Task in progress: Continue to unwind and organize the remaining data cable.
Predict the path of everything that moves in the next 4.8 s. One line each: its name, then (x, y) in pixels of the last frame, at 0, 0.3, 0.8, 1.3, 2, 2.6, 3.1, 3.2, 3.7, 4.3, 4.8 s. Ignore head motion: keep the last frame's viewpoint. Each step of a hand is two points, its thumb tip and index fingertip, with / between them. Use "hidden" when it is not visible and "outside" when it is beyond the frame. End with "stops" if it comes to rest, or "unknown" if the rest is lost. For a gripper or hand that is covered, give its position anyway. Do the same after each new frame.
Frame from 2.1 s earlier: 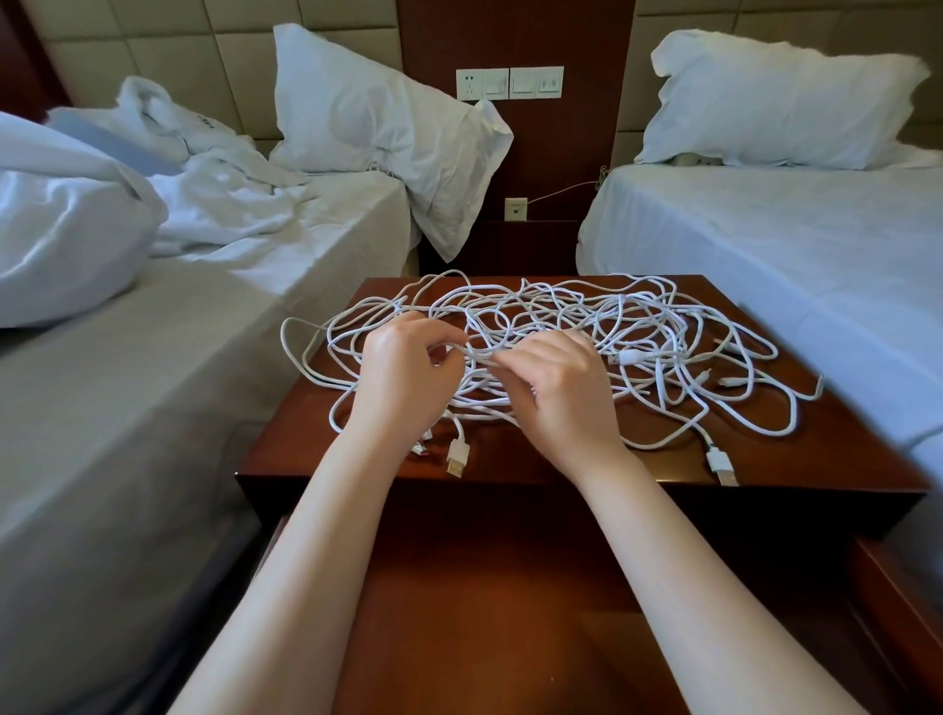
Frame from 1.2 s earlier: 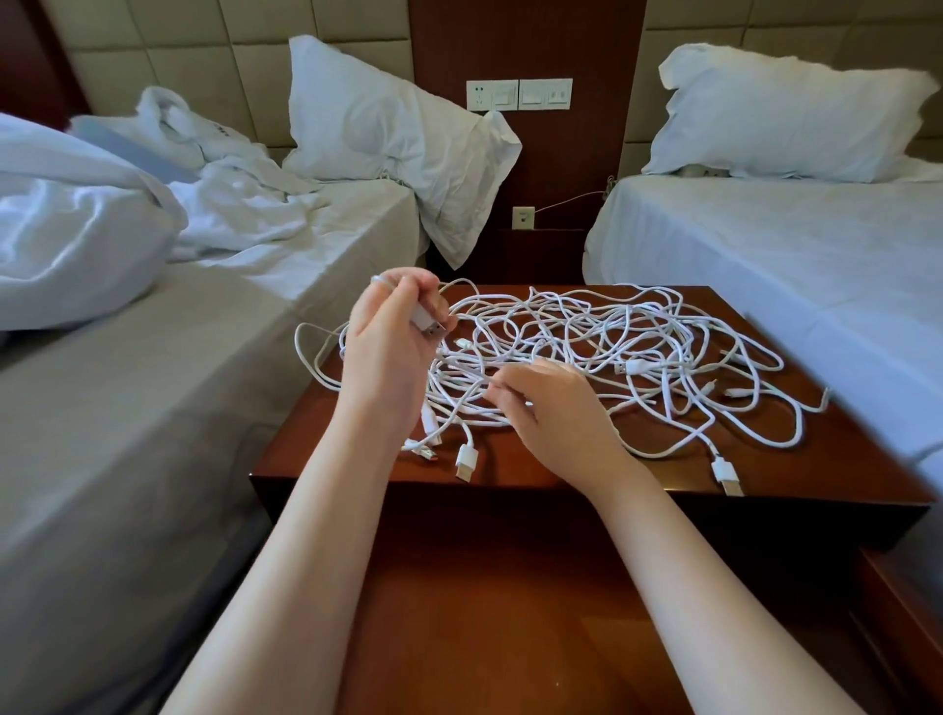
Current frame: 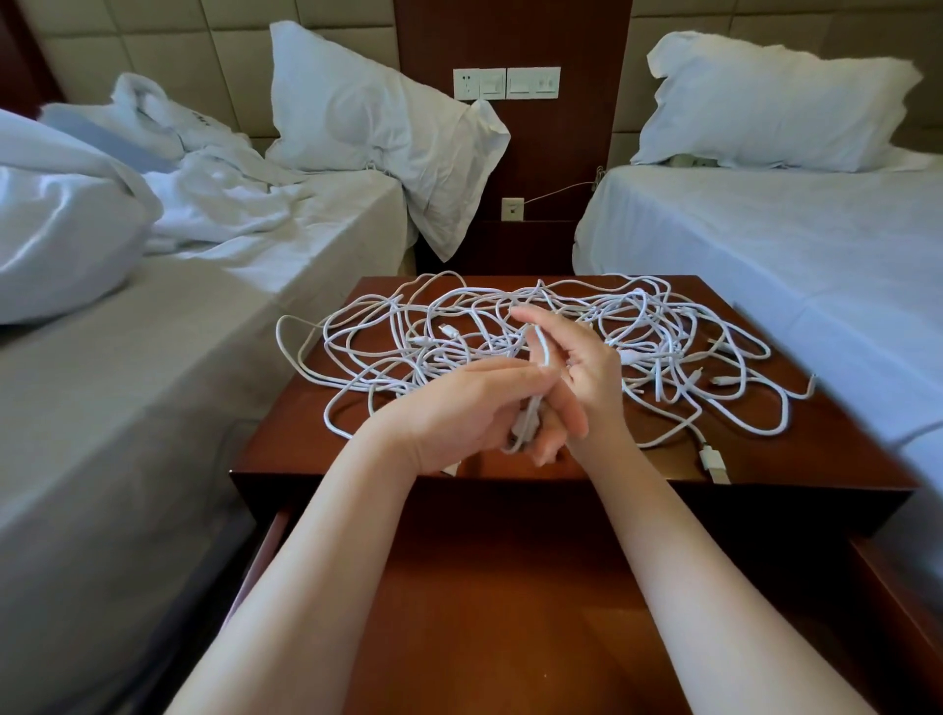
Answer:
white data cable: (530, 405) (477, 329) (408, 306) (476, 353) (493, 332) (342, 298) (381, 319) (396, 323) (496, 395) (437, 303) (390, 302)
left hand: (559, 372)/(583, 432) (477, 278)/(516, 308) (406, 287)/(426, 322) (443, 318)/(459, 365) (494, 282)/(532, 322) (353, 281)/(397, 284) (394, 321)/(394, 329) (417, 327)/(422, 344) (528, 355)/(520, 414) (426, 258)/(456, 281) (410, 295)/(421, 331)
right hand: (528, 328)/(505, 308) (471, 377)/(486, 409) (512, 346)/(514, 368) (521, 330)/(503, 333) (483, 371)/(486, 398) (490, 366)/(499, 386) (526, 325)/(518, 339) (539, 320)/(526, 333) (545, 321)/(526, 317) (482, 363)/(490, 385) (493, 342)/(491, 360)

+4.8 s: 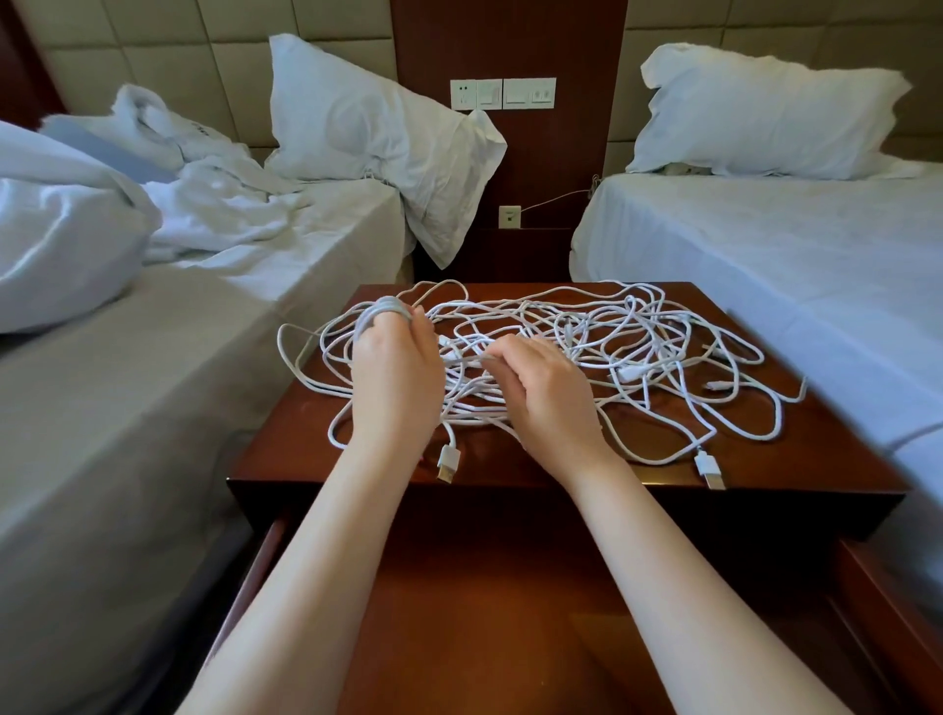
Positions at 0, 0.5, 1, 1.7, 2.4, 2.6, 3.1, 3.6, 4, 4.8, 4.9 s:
white data cable: (386, 310) (463, 357) (417, 312) (467, 318) (465, 315) (455, 310) (457, 349) (476, 390) (467, 404) (465, 386) (464, 375)
left hand: (405, 302)/(417, 338) (456, 329)/(442, 367) (464, 323)/(429, 344) (466, 348)/(465, 382) (467, 339)/(474, 368) (457, 337)/(463, 367) (466, 360)/(465, 389) (502, 384)/(489, 425) (511, 394)/(483, 418) (494, 371)/(484, 395) (481, 362)/(474, 387)
right hand: (488, 349)/(486, 366) (493, 348)/(492, 364) (523, 335)/(510, 359) (538, 300)/(498, 311) (538, 307)/(518, 345) (546, 296)/(518, 324) (548, 302)/(519, 294) (490, 332)/(489, 334) (497, 340)/(483, 354) (498, 335)/(489, 359) (491, 338)/(484, 360)

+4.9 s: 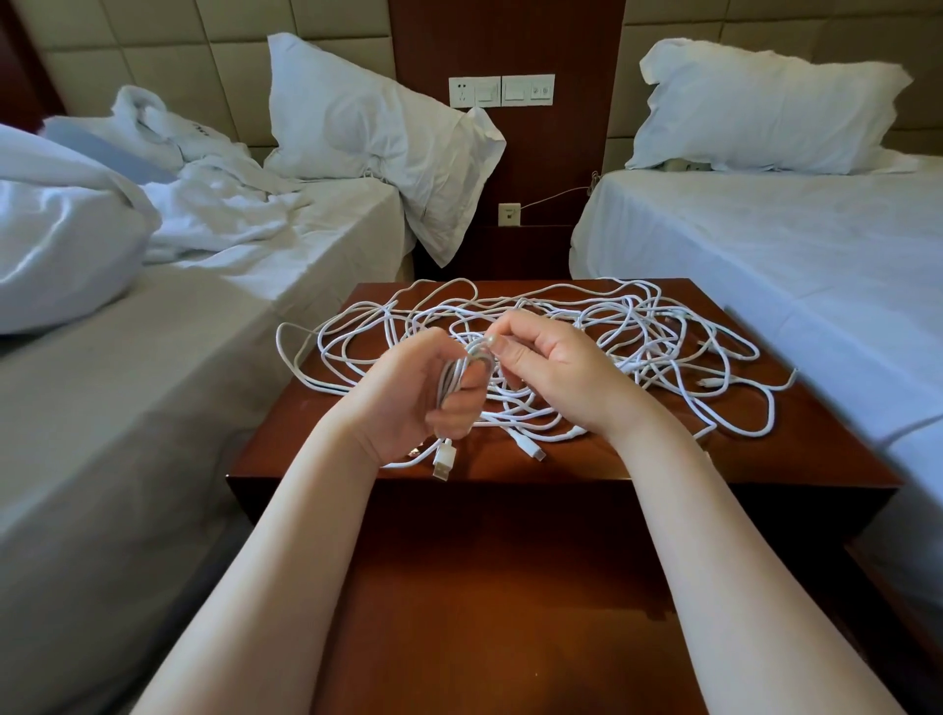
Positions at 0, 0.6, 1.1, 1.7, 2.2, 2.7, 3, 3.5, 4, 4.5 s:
white data cable: (458, 373) (467, 384) (466, 388) (475, 335) (457, 334) (419, 316) (509, 353) (542, 396) (440, 332) (471, 336)
left hand: (475, 360)/(468, 385) (464, 329)/(476, 373) (450, 309)/(472, 345) (439, 289)/(463, 339) (409, 306)/(429, 343) (362, 275)/(400, 333) (493, 295)/(519, 350) (544, 353)/(533, 399) (400, 284)/(414, 315) (454, 279)/(441, 326)
right hand: (485, 337)/(478, 358) (470, 351)/(474, 367) (468, 339)/(488, 373) (495, 294)/(500, 343) (496, 298)/(501, 336) (468, 356)/(495, 400) (509, 337)/(509, 368) (545, 285)/(563, 335) (457, 357)/(456, 375) (468, 365)/(466, 385)

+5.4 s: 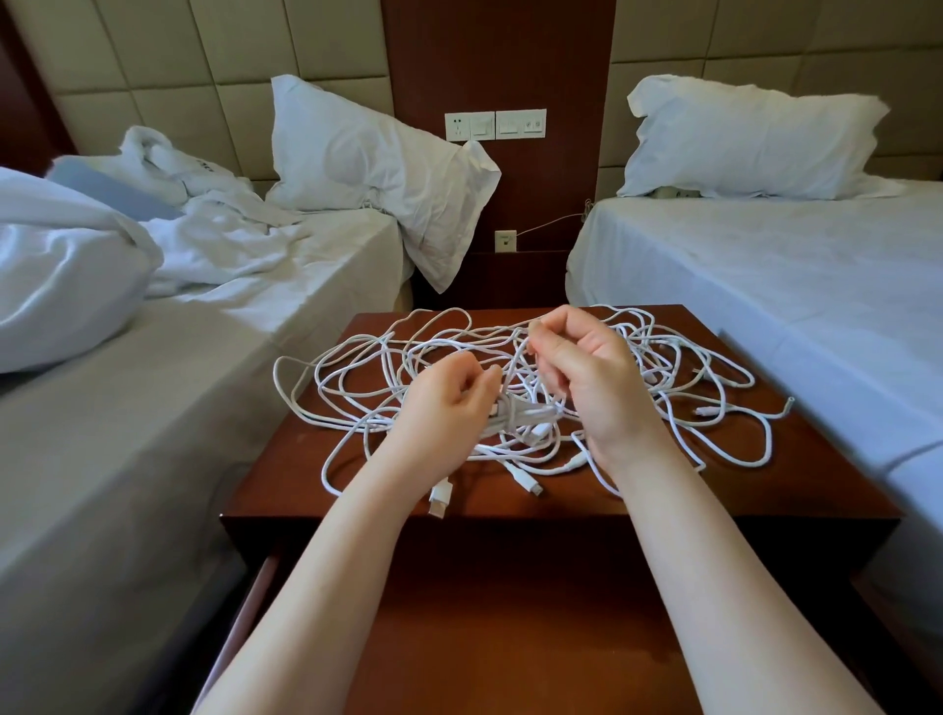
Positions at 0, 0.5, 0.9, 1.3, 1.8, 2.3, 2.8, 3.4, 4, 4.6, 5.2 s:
white data cable: (513, 414) (436, 346) (492, 398) (492, 410) (466, 379) (480, 364) (490, 340) (472, 364) (496, 393) (493, 407) (495, 387)
left hand: (498, 361)/(486, 399) (396, 309)/(400, 356) (485, 339)/(469, 383) (494, 361)/(469, 398) (454, 347)/(467, 384) (450, 346)/(468, 381) (472, 342)/(494, 342) (451, 359)/(455, 364) (482, 388)/(484, 405) (483, 391)/(491, 426) (481, 366)/(497, 402)
right hand: (529, 325)/(527, 352) (438, 394)/(455, 412) (481, 409)/(476, 404) (479, 414)/(481, 395) (466, 388)/(456, 364) (484, 366)/(478, 364) (498, 335)/(515, 322) (483, 380)/(494, 383) (505, 366)/(510, 383) (505, 368)/(506, 372) (508, 365)/(501, 365)

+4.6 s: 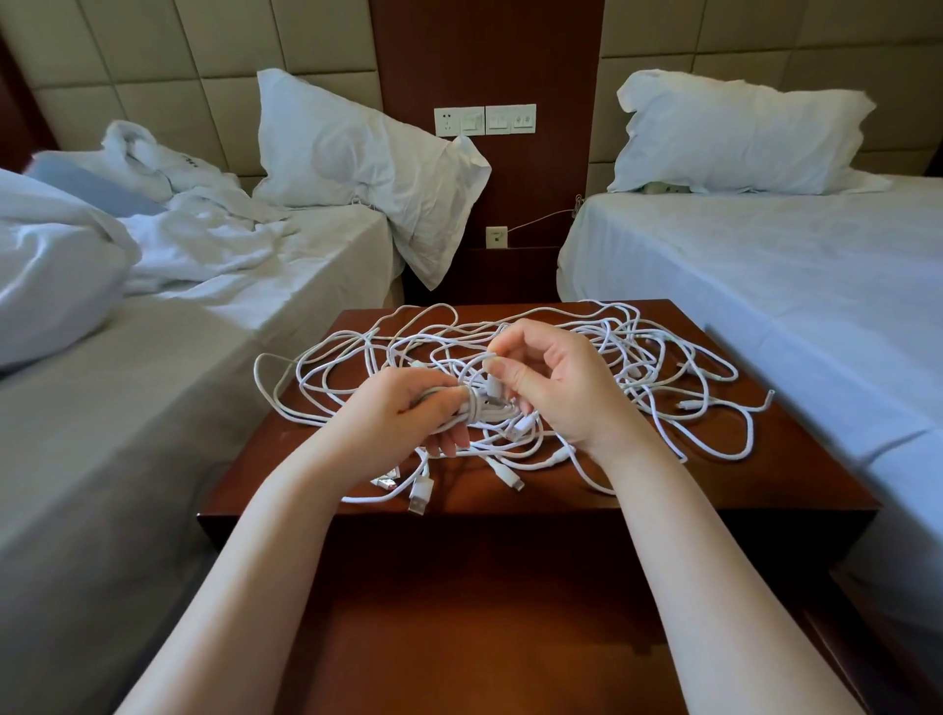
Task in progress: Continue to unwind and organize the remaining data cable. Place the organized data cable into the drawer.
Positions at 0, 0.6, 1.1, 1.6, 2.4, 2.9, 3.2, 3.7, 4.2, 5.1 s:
white data cable: (473, 402) (474, 382) (472, 393) (465, 399) (451, 400) (454, 382) (432, 409) (294, 612) outside outside
left hand: (463, 387)/(471, 421) (460, 361)/(476, 398) (457, 379)/(467, 398) (454, 383)/(467, 400) (447, 375)/(458, 410) (444, 357)/(461, 384) (421, 375)/(402, 389) (278, 544)/(248, 570) (268, 606)/(273, 559) (278, 573)/(289, 562)
right hand: (485, 363)/(485, 367) (487, 360)/(480, 360) (486, 376)/(483, 379) (482, 386)/(474, 387) (478, 386)/(467, 390) (466, 363)/(467, 368) (454, 383)/(442, 380) (323, 571)/(312, 581) outside (317, 680)/(301, 652)

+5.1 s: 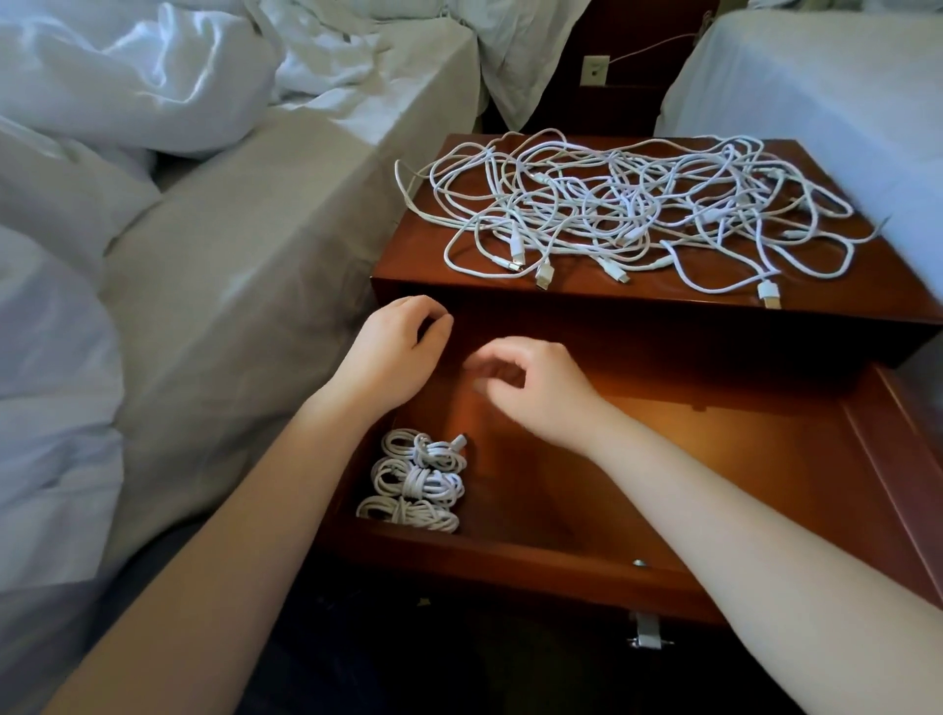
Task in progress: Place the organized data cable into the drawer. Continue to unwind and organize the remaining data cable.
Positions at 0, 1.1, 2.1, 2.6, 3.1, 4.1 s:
white data cable: hidden (660, 263) (664, 182) (648, 169) (596, 184) (697, 209)
left hand: (444, 312)/(446, 312) (626, 224)/(620, 214) (651, 186)/(655, 224) (677, 131)/(669, 167) (578, 142)/(597, 168) (706, 222)/(694, 259)
right hand: (474, 379)/(460, 364) (660, 266)/(681, 271) (682, 175)/(667, 188) (651, 216)/(644, 239) (624, 232)/(634, 249) (740, 144)/(728, 158)

